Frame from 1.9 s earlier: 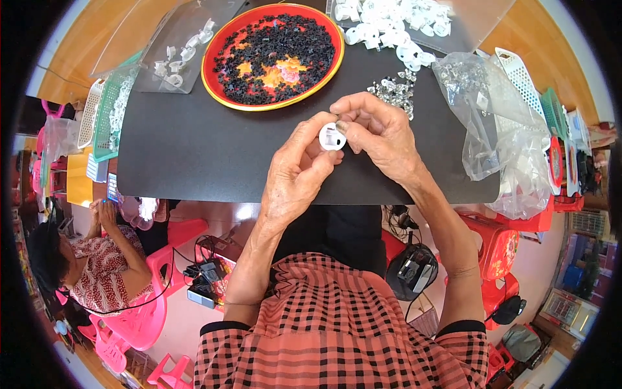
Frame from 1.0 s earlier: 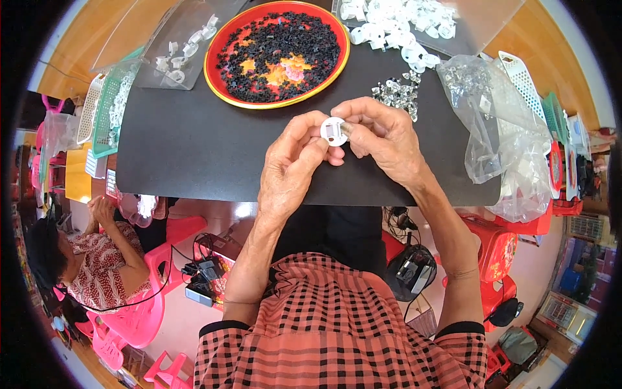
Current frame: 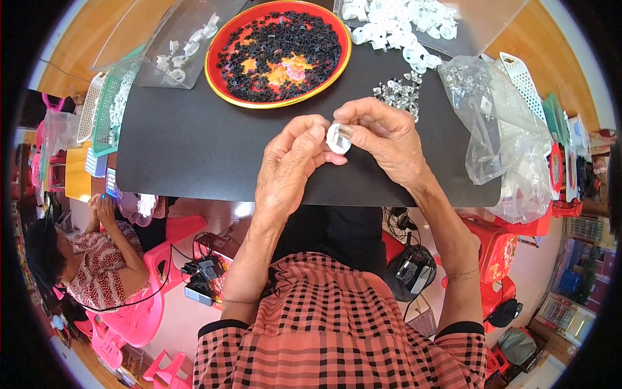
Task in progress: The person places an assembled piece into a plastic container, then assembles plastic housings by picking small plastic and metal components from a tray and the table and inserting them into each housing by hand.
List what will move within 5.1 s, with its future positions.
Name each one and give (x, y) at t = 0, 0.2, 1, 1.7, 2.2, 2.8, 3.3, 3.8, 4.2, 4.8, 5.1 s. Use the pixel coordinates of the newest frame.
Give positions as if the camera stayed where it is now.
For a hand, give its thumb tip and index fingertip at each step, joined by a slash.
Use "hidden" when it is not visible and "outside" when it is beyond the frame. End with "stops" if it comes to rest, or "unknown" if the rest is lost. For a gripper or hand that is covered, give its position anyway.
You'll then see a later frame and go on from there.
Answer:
round white plastic housing: (338, 139) (340, 139) (333, 139) (339, 140) (338, 139) (357, 134) (365, 136) (343, 140) (341, 140) (334, 134) (330, 131)
left hand: (315, 128)/(329, 126) (323, 132)/(338, 129) (317, 137)/(330, 125) (325, 140)/(338, 128) (323, 139)/(334, 125) (350, 133)/(358, 123) (360, 135)/(368, 129) (331, 138)/(342, 128) (327, 138)/(340, 126) unknown
right hand: (345, 131)/(338, 117) (346, 131)/(340, 120) (424, 84)/(418, 74) (396, 96)/(396, 91) (376, 105)/(372, 95) (372, 106)/(365, 99) (392, 99)/(383, 90) (385, 96)/(377, 85) (372, 104)/(361, 93) (370, 108)/(362, 100) (369, 107)/(366, 103)

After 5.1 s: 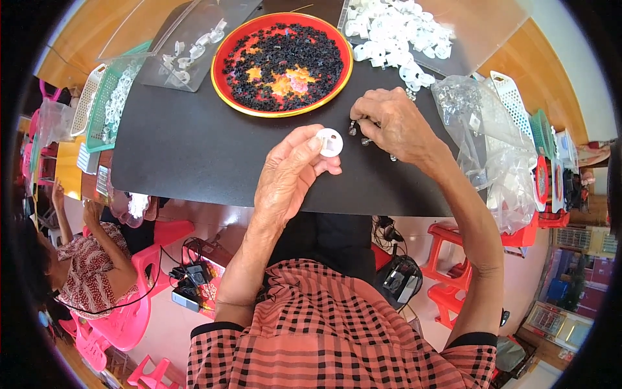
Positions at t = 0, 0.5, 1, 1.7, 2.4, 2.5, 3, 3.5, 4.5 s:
small clear component with metal leads: (354, 123) (335, 134) (328, 141) (326, 141) (324, 142) (326, 143) (328, 145) stops
left hand: (311, 141)/(325, 129) (311, 138)/(328, 129) (316, 139)/(330, 129) (314, 136)/(329, 127) (307, 135)/(327, 128) (307, 134)/(329, 127) (308, 135)/(330, 128) (310, 137)/(338, 133) (314, 138)/(343, 135)
right hand: (366, 121)/(363, 118) (351, 135)/(344, 125) (341, 144)/(332, 134) (335, 145)/(339, 139) (340, 148)/(333, 136) (341, 149)/(333, 134) (337, 155)/(329, 137) (342, 145)/(337, 134) (344, 150)/(338, 143)

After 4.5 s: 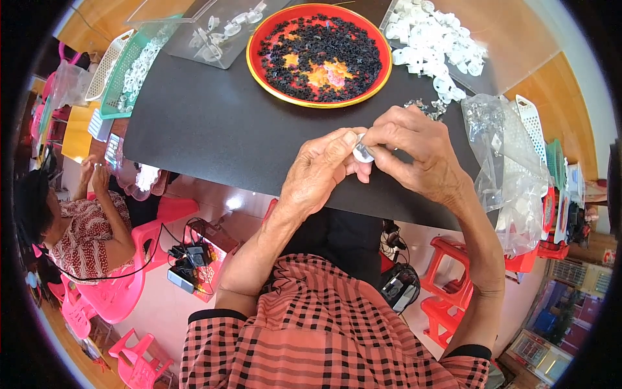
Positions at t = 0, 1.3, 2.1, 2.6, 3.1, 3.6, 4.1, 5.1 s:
round white plastic housing: (363, 151) (366, 154) (365, 151) (365, 149) (373, 153) (381, 152) (365, 144) (357, 144)
left hand: (347, 134)/(375, 136) (355, 139)/(374, 140) (354, 135)/(374, 137) (352, 132)/(373, 135) (368, 134)/(384, 136) (371, 130)/(390, 136) (348, 127)/(375, 134) (339, 131)/(362, 130)
right hand: (375, 151)/(371, 142) (379, 155)/(379, 148) (382, 156)/(376, 148) (386, 151)/(378, 141) (386, 158)/(377, 143) (392, 151)/(382, 142) (387, 162)/(380, 152) (379, 165)/(375, 155)

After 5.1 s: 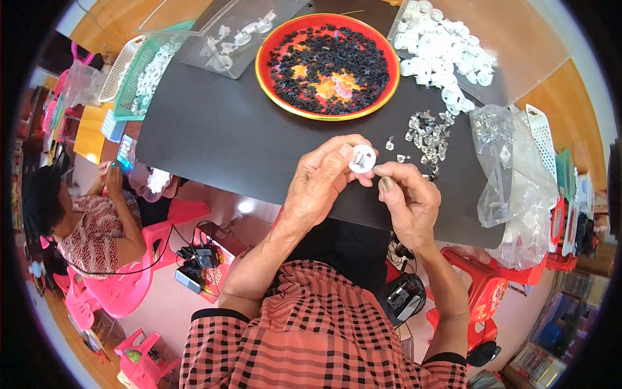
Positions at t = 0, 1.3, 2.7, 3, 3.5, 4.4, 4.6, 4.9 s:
round white plastic housing: (362, 159) (367, 158) (360, 149) (361, 157) (363, 164) (362, 170) (353, 166) (336, 155)
left hand: (344, 146)/(368, 144) (356, 143)/(376, 150) (340, 136)/(363, 135) (340, 141)/(367, 142) (343, 150)/(370, 149) (346, 163)/(366, 160) (332, 151)/(361, 150) (316, 141)/(344, 140)
right hand: (384, 179)/(380, 169) (349, 212)/(347, 206) (346, 211)/(348, 204) (346, 216)/(348, 209) (346, 218)/(347, 211) (365, 201)/(362, 176) (367, 193)/(364, 169) (352, 106)/(340, 95)

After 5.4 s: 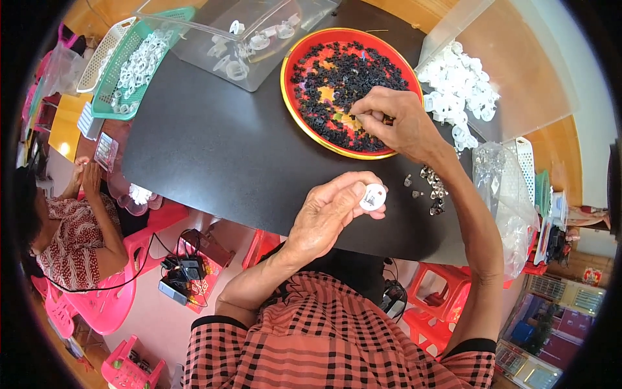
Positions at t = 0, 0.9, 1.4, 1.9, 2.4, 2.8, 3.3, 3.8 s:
right hand: (363, 120)/(361, 114) (351, 119)/(352, 113) (348, 123)/(354, 117) (350, 120)/(356, 117) (353, 121)/(350, 115) (348, 128)/(345, 124) (351, 125)/(351, 120) (351, 120)/(350, 114)

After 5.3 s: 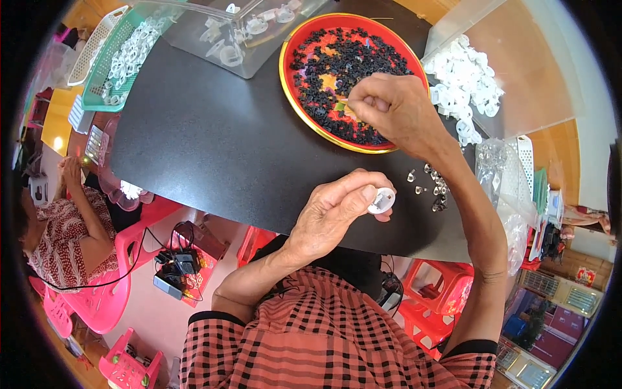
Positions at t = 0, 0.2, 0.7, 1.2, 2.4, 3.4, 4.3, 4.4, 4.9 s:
round white plastic housing: (382, 200) (382, 200) (381, 200) (377, 195) (366, 183) (371, 188) (376, 192) stops
small black component with metal leads: hidden hidden (340, 110) (338, 108) (369, 172) (375, 183) (380, 186) stops
left hand: (371, 187)/(391, 191) (371, 187)/(390, 191) (371, 187)/(390, 191) (361, 177)/(385, 176) (351, 162)/(372, 164) (361, 165)/(377, 168) (365, 178)/(386, 171) (366, 178)/(386, 171) (369, 181)/(385, 176)
right hand: (357, 104)/(358, 101) (351, 114)/(355, 109) (344, 112)/(355, 112) (345, 111)/(355, 113) (376, 178)/(384, 173) (395, 197)/(389, 180) (394, 194)/(400, 190) stops

